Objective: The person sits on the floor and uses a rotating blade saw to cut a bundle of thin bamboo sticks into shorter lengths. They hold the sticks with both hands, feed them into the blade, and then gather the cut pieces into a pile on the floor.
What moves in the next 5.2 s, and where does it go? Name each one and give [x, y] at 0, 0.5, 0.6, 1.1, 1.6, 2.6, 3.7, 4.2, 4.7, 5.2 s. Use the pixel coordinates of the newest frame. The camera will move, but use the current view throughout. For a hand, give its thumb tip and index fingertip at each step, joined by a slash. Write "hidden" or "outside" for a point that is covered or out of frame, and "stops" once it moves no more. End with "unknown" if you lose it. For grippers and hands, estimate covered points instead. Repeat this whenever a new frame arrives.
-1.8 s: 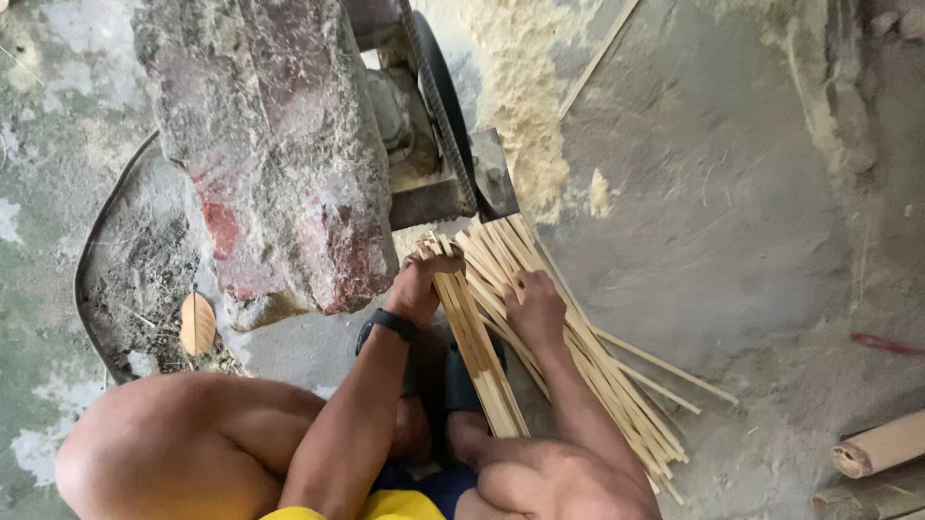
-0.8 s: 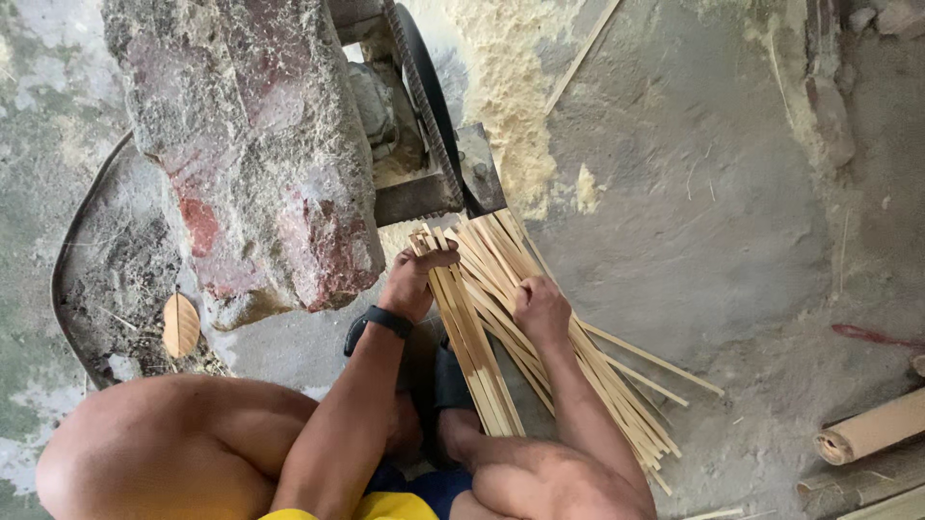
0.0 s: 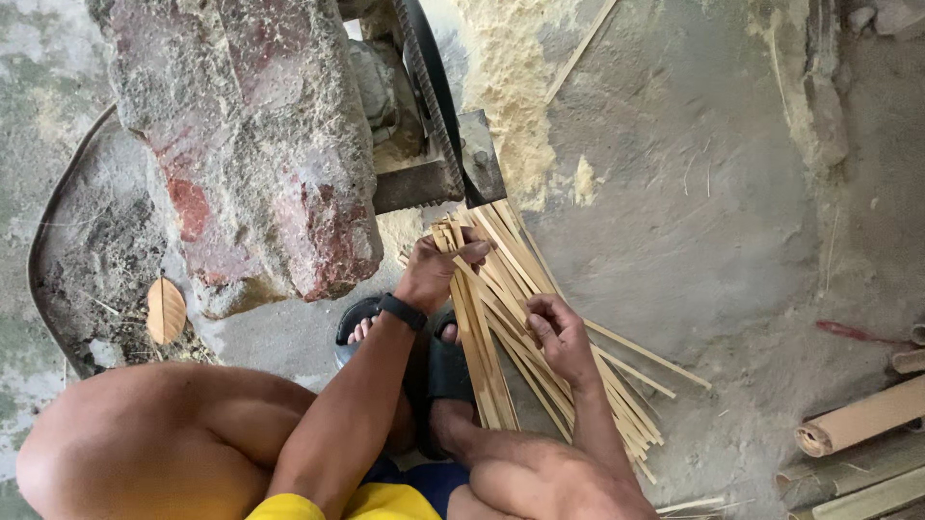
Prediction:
left hand: [483, 246]/[480, 238] [493, 247]/[485, 242] [448, 213]/[462, 226] [461, 237]/[463, 222] [476, 249]/[472, 240] [449, 229]/[463, 222] [478, 240]/[476, 234] [469, 235]/[470, 226] stops
right hand: [528, 317]/[526, 308] [522, 298]/[516, 288] [518, 278]/[516, 267] [484, 229]/[480, 233] [483, 295]/[488, 285] [477, 211]/[477, 212] [502, 275]/[507, 260] [502, 266]/[503, 258] [485, 237]/[487, 227] [523, 281]/[524, 275]

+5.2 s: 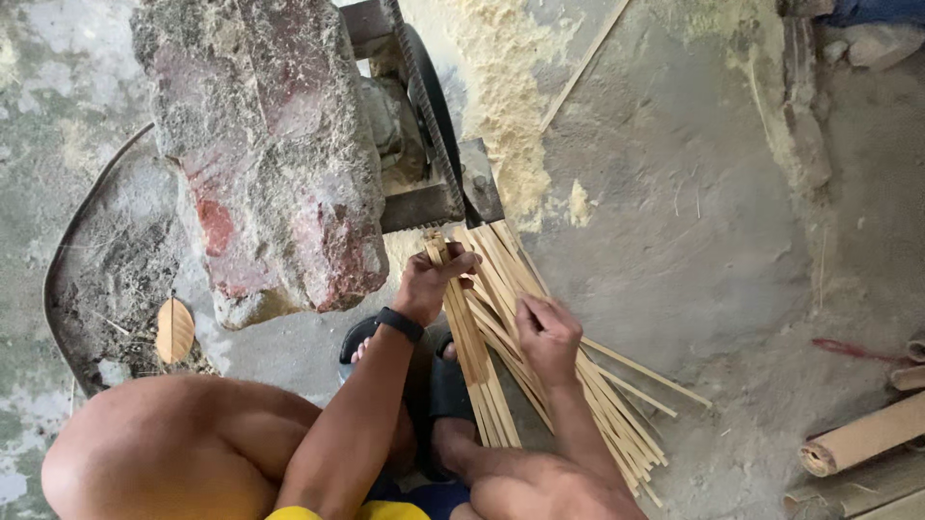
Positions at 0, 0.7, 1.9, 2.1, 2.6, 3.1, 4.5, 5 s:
right hand: [522, 301]/[523, 294] [480, 252]/[479, 243] [495, 288]/[497, 282] [483, 252]/[482, 251] [498, 297]/[499, 288] [487, 257]/[487, 250] [489, 256]/[488, 246] [502, 293]/[500, 284]

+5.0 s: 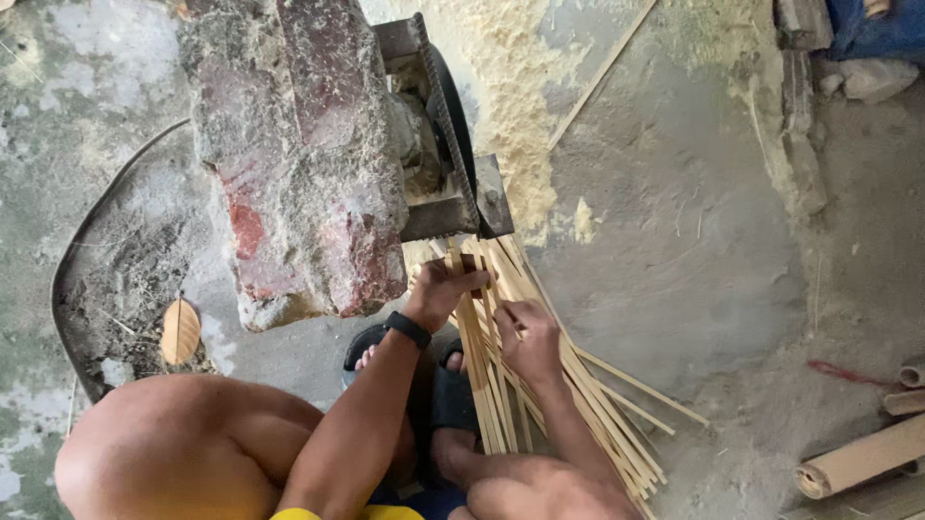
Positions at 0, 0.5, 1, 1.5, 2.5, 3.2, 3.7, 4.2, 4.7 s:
small bundle of bamboo sticks: [478, 361] [474, 361] [480, 358] [479, 363] [482, 359] [486, 357] [501, 353] [512, 346] hidden
left hand: [485, 271]/[487, 263] [474, 267]/[475, 259] [478, 278]/[483, 262] [484, 271]/[487, 263] [478, 280]/[486, 265] [477, 272]/[480, 262] [482, 264]/[479, 260] [475, 264]/[476, 255] [471, 258]/[482, 252]
right hand: [507, 305]/[505, 296] [500, 263]/[496, 264] [487, 252]/[484, 251] [497, 298]/[496, 294] [489, 255]/[485, 250] [484, 247]/[485, 239] [495, 288]/[494, 285] [508, 291]/[513, 277] [489, 260]/[489, 251]

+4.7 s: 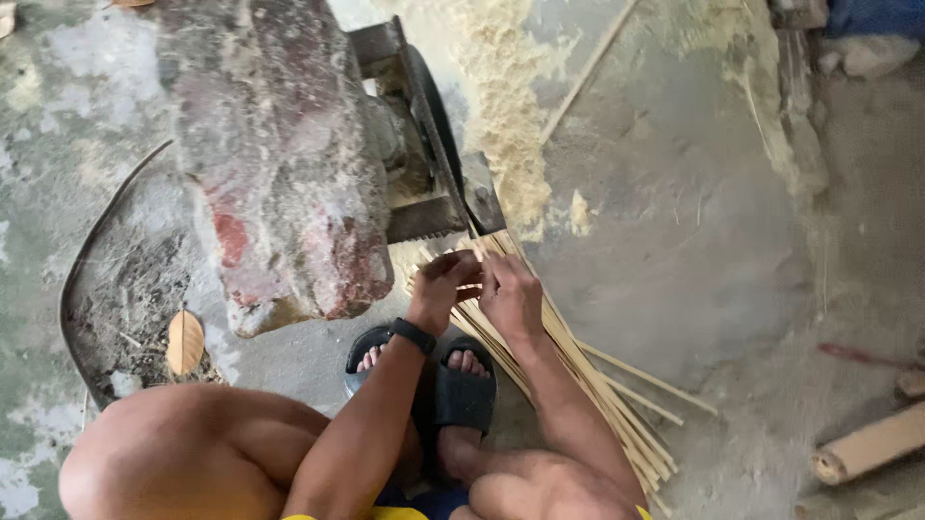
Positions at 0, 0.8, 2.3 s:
large bunch of thin bamboo sticks: [567, 367] [544, 386] [801, 450]
left hand: [468, 257]/[479, 251] [547, 350]/[560, 350] [759, 387]/[769, 370]
right hand: [484, 258]/[484, 249] [512, 378]/[525, 343] [660, 445]/[736, 457]

